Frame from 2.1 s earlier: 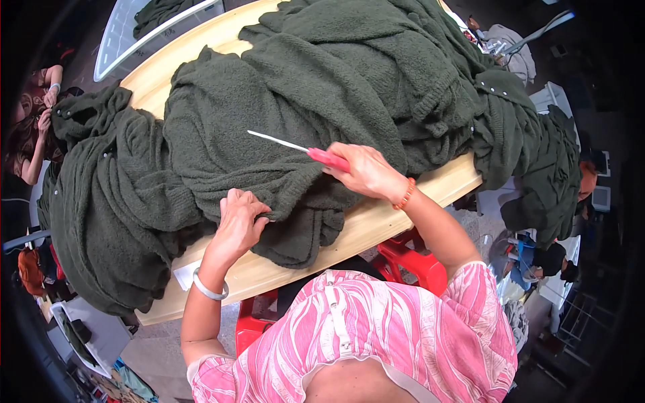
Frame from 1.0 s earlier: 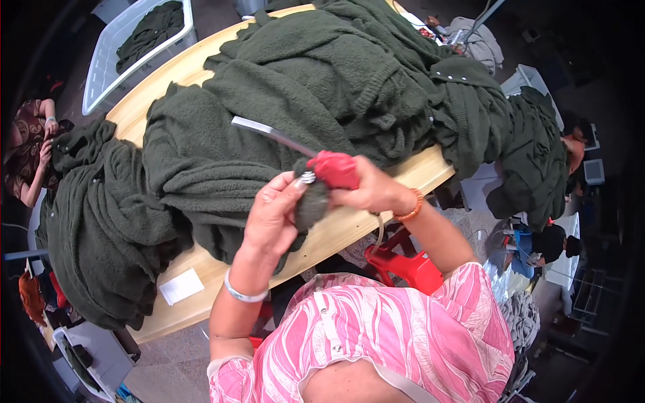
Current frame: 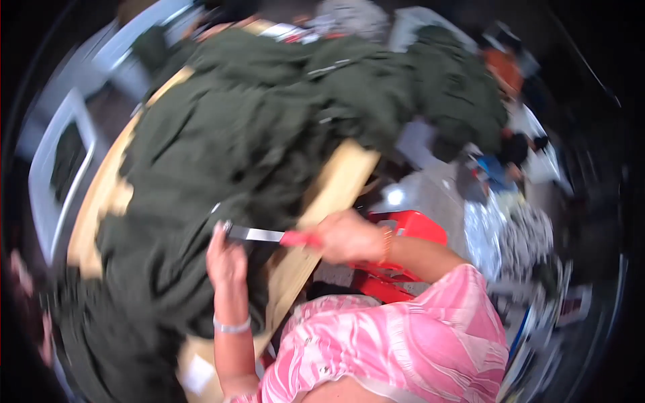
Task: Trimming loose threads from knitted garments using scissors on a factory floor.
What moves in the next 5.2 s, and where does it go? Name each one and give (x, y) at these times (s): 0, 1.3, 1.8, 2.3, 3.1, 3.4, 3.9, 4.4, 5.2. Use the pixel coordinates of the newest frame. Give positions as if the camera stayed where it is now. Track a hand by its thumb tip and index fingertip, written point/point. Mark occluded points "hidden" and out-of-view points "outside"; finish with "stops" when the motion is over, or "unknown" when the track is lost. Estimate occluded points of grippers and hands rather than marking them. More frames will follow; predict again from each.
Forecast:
red-handled tool with long metal tip: (287, 238) (215, 203) (283, 243) (250, 238) (223, 205) (277, 245) (288, 279) (285, 283) (297, 267)
dark green buttoned cardigan: (181, 257) (179, 279) (182, 267) (251, 277) (182, 278) (178, 285) (180, 288) (181, 284) (186, 276)
left hand: (215, 228)/(220, 222) (241, 275)/(241, 275) (218, 239)/(219, 240) (235, 239)/(243, 237) (247, 283)/(244, 274) (227, 272)/(226, 267) (226, 277)/(228, 269) (226, 281)/(227, 273) (233, 291)/(208, 277)
right hand: (307, 246)/(306, 239) (230, 221)/(233, 211) (302, 246)/(309, 239) (272, 255)/(263, 240) (243, 223)/(248, 212) (294, 253)/(300, 243) (309, 290)/(316, 279) (306, 296)/(312, 286) (316, 274)/(319, 266)

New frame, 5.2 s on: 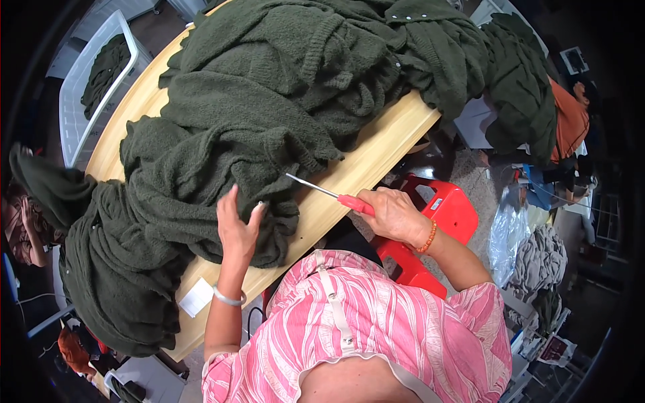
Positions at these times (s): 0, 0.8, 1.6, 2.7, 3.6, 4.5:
red-handled tool with long metal tip: (344, 199) (327, 205) (285, 208) hidden hidden (381, 93)
dark green buttoned cardigan: (217, 181) (213, 186) (204, 219) (251, 149) (455, 8) (434, 37)
dark green buttoned cardigan: (277, 76) (277, 76) (277, 76) (277, 76) (277, 76) (245, 132)
left hand: (263, 209)/(241, 188) (266, 183)/(266, 181) (232, 358)/(236, 353) (311, 246)/(336, 228) (434, 10)/(436, 3) (223, 234)/(218, 226)
right hand: (362, 212)/(367, 205) (345, 220)/(350, 211) (297, 212)/(297, 207) (328, 237)/(317, 224) (465, 10)/(463, 5) (394, 112)/(384, 84)

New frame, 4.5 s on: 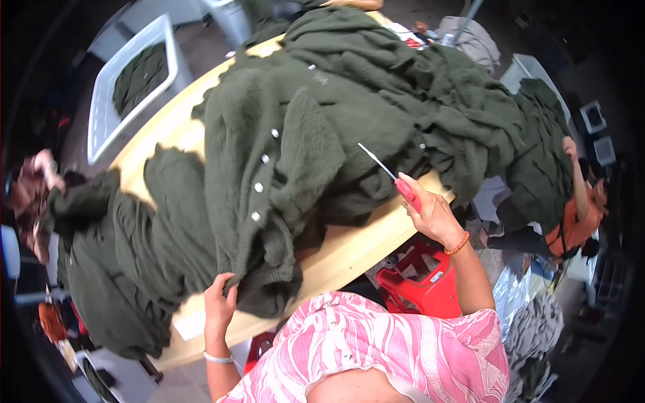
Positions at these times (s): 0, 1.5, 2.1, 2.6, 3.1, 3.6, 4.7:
red-handled tool with long metal tip: (400, 184) (295, 201) (269, 222) (278, 244) (281, 235) (277, 239) (288, 236)
dark green buttoned cardigan: (267, 186) (250, 215) (252, 216) (250, 222) stops
left hand: (231, 283)/(228, 275) (224, 221)/(203, 202) (249, 222)/(240, 197) (250, 229)/(246, 206) (248, 210)/(235, 199) (236, 199)/(238, 200) (237, 220)/(235, 207)
right hand: (408, 205)/(405, 176) (299, 220)/(295, 202) (292, 231)/(290, 224) (298, 259)/(298, 249) (298, 249)/(295, 237) (302, 250)/(298, 239) (307, 251)/(304, 239)

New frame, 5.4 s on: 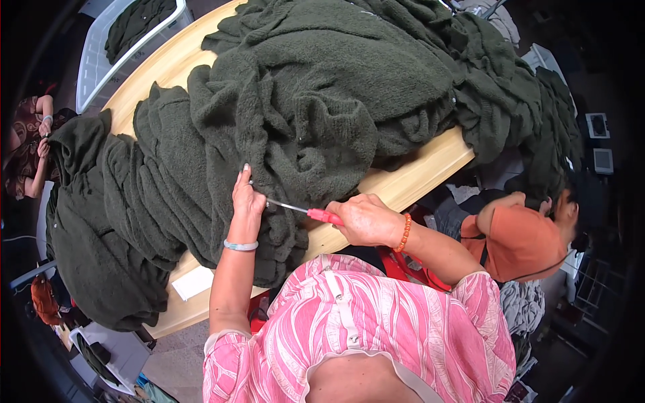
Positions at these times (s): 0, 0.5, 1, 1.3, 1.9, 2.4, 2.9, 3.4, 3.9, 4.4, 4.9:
red-handled tool with long metal tip: (313, 214) (316, 223) (343, 156) (336, 167) (336, 183) (321, 258) (316, 226) (316, 234) (318, 223) (313, 216) (319, 226)
dark green buttoned cardigan: (264, 161) (268, 156) (229, 175) (233, 178) (247, 173) (252, 179) (249, 174) stops
left hand: (247, 165)/(249, 164) (250, 174)/(258, 167) (100, 191)/(103, 184) (121, 225)/(115, 224) (251, 227)/(251, 214) (262, 226)/(265, 218) (249, 203)/(242, 195) (264, 212)/(265, 201) (259, 208)/(261, 195) (261, 200)/(263, 191) (262, 201)/(264, 194)
right hand: (345, 219)/(343, 214) (340, 231)/(336, 222) (352, 175)/(348, 160) (349, 184)/(344, 171) (353, 195)/(345, 184) (351, 259)/(347, 252) (345, 231)/(340, 224) (347, 241)/(343, 230) (345, 230)/(340, 221) (339, 225)/(335, 214) (347, 234)/(339, 224)

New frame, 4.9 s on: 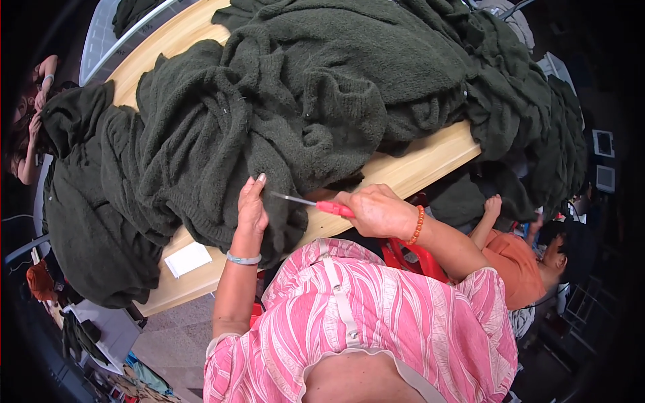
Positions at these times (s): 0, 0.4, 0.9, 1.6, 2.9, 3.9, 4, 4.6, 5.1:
red-handled tool with long metal tip: (321, 206) (334, 218) (332, 222) (297, 210) (499, 52) (430, 34) (431, 36) outside hidden
dark green buttoned cardigan: (257, 146) (258, 147) (254, 144) (242, 145) (505, 73) stops
left hand: (263, 176)/(266, 170) (282, 216)/(278, 207) (269, 207)/(271, 197) (157, 186)/(151, 179) (403, 55)/(391, 44) (360, 6)/(358, 16) (357, 7)/(356, 17) (358, 8)/(358, 17) (370, 3)/(374, 9)
right hand: (350, 216)/(342, 205) (363, 226)/(357, 215) (357, 238)/(354, 226) (328, 217)/(323, 211) (504, 68)/(502, 62) (429, 34)/(425, 35) (429, 38)/(425, 38) (444, 1)/(444, 3) (413, 14)/(404, 18)

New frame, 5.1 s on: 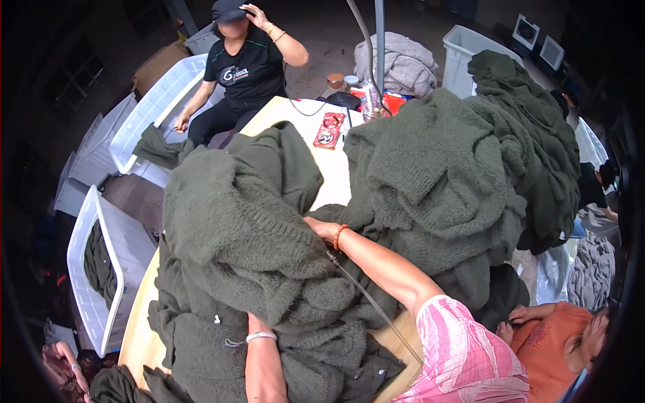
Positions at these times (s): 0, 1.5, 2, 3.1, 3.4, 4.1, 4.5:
red-handled tool with long metal tip: hidden outside (307, 378) outside outside outside outside
stack of dark green cardigans: (252, 232) outside (251, 373) (251, 367) stops
pile of dark green knitwear: (297, 363) (263, 395) (252, 354) (237, 376) stops
dark green buttoned cardigan: (242, 217) outside (226, 381) outside outside outside outside
left hand: (238, 272)/(252, 258) outside outside outside outside outside outside
right hand: (287, 231)/(287, 233) outside (306, 386)/(297, 374) outside outside outside outside

